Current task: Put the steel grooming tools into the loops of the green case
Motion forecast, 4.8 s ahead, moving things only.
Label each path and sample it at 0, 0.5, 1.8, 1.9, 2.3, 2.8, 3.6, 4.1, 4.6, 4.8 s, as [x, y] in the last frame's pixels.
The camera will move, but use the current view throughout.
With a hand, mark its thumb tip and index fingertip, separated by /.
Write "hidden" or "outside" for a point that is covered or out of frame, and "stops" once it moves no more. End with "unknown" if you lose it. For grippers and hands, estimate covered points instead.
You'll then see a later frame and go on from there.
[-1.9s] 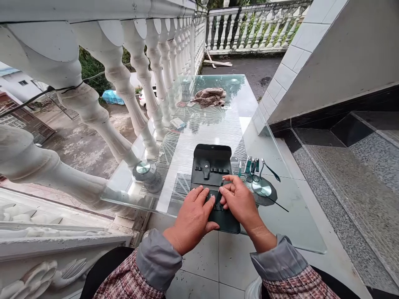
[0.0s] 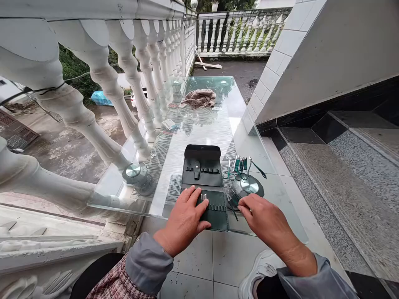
slim green steel-tipped tool: [242, 210] [245, 207] [214, 212] [211, 216] [212, 219] [207, 223] [212, 195] [208, 194] [203, 201] [203, 201]
left hand: [208, 227]/[208, 201] [207, 226]/[208, 201] [211, 214]/[208, 209] [208, 214]/[206, 209] [208, 215]/[208, 204] [198, 201]/[202, 199] [214, 234]/[212, 227] [209, 231]/[211, 226] [209, 231]/[210, 229] [209, 231]/[212, 225]
right hand: [241, 205]/[242, 210] [249, 205]/[247, 210] [216, 202]/[217, 202] [213, 199]/[215, 198] [216, 203]/[216, 204] [212, 230]/[208, 219] [215, 186]/[214, 187] [211, 183]/[208, 180] [209, 194]/[204, 191] [214, 194]/[206, 188]

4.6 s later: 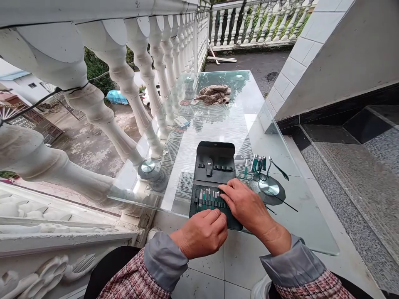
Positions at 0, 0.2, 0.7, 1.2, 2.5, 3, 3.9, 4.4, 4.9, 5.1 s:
thin green steel pick: hidden hidden hidden [253, 213] [253, 213] [253, 213] [247, 202] [246, 205] [249, 218] [253, 223]
left hand: [225, 230]/[226, 228] [225, 230]/[228, 224] [228, 234]/[229, 228] [231, 238]/[236, 230] [233, 236]/[238, 230] [234, 235]/[239, 230] [233, 237]/[237, 229] [232, 241]/[237, 232] stops
right hand: [225, 192]/[219, 189] [230, 193]/[221, 186] [236, 196]/[223, 190] [273, 197]/[273, 199] [276, 189]/[273, 186] [265, 193]/[264, 196] [248, 204]/[247, 206] [254, 215]/[247, 209] [252, 233]/[246, 222] [262, 237]/[248, 228]

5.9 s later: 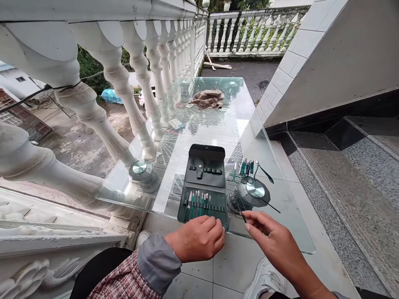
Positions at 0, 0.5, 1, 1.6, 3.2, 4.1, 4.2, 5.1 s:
thin green steel pick: [241, 212] [220, 197] [223, 192] [223, 197] [222, 200] stops
long thin dark needle tool: [271, 206] [271, 206] [271, 206] [271, 206] [271, 206] [271, 206] [268, 199] [248, 190]
right hand: [246, 223]/[242, 217] [221, 184]/[222, 187] [222, 183]/[224, 187] [223, 189]/[223, 188] [232, 195]/[219, 187] [270, 186]/[268, 179] [268, 193]/[265, 188] [253, 191]/[251, 188]

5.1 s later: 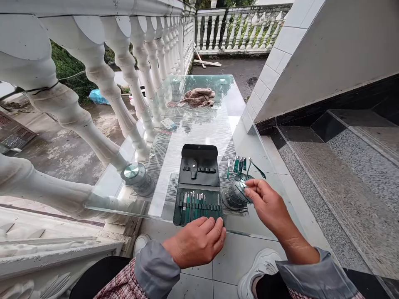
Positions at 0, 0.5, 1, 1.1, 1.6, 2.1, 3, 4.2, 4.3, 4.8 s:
long thin dark needle tool: [242, 189] [220, 194] [216, 192] [216, 192] [215, 193] [215, 193] [210, 193] [212, 195] stops
right hand: [247, 189]/[245, 186] [221, 187]/[221, 178] [217, 187]/[213, 180] [217, 188]/[213, 180] [213, 187]/[213, 182] [213, 188]/[212, 183] [209, 185]/[208, 181] [213, 183]/[214, 182] stops

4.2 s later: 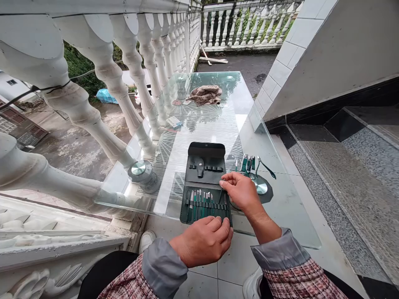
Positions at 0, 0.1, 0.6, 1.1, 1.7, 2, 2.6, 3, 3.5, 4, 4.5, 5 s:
long thin dark needle tool: [221, 194] [221, 194] [222, 195] [220, 195] [227, 196] [227, 197] [231, 206] [229, 213] [234, 211] [236, 216] [225, 214] [224, 215]
left hand: [227, 239]/[233, 231] [227, 239]/[233, 232] [226, 239]/[233, 231] [227, 240]/[233, 232] [214, 206]/[216, 217] [217, 206]/[217, 215] [213, 208]/[214, 214] [220, 213]/[214, 220] [225, 223]/[219, 236] [223, 231]/[221, 222] [221, 229]/[220, 223] [220, 229]/[219, 225]
right hand: [221, 181]/[221, 180] [221, 182]/[221, 181] [222, 182]/[221, 182] [221, 181]/[221, 182] [231, 184]/[233, 186] [231, 183]/[232, 186] [243, 208]/[240, 212] [239, 212]/[234, 216] [226, 219]/[228, 232] [240, 226]/[232, 210] [235, 232]/[225, 221] [237, 232]/[224, 218]

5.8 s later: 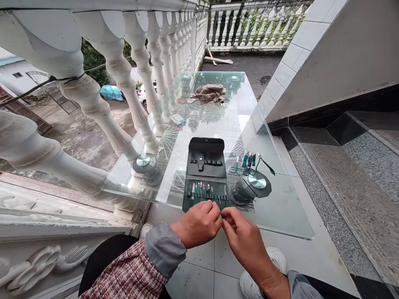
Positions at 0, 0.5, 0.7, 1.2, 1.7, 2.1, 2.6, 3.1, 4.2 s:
long thin dark needle tool: [221, 206] [220, 206] [222, 209] [219, 200] [219, 197] stops
left hand: [217, 216]/[216, 218] [217, 216]/[215, 219] [217, 216]/[215, 220] [217, 216]/[217, 217] [218, 216]/[218, 215] [218, 216]/[219, 213] [224, 215]/[222, 210] [228, 215]/[221, 213] [226, 210]/[219, 212]
right hand: [225, 218]/[222, 217] [226, 224]/[222, 220] [228, 223]/[222, 219] [227, 215]/[224, 209] [226, 214]/[224, 211] [228, 210]/[226, 212] [242, 196]/[241, 196] [248, 191]/[248, 195] [247, 197]/[242, 188]

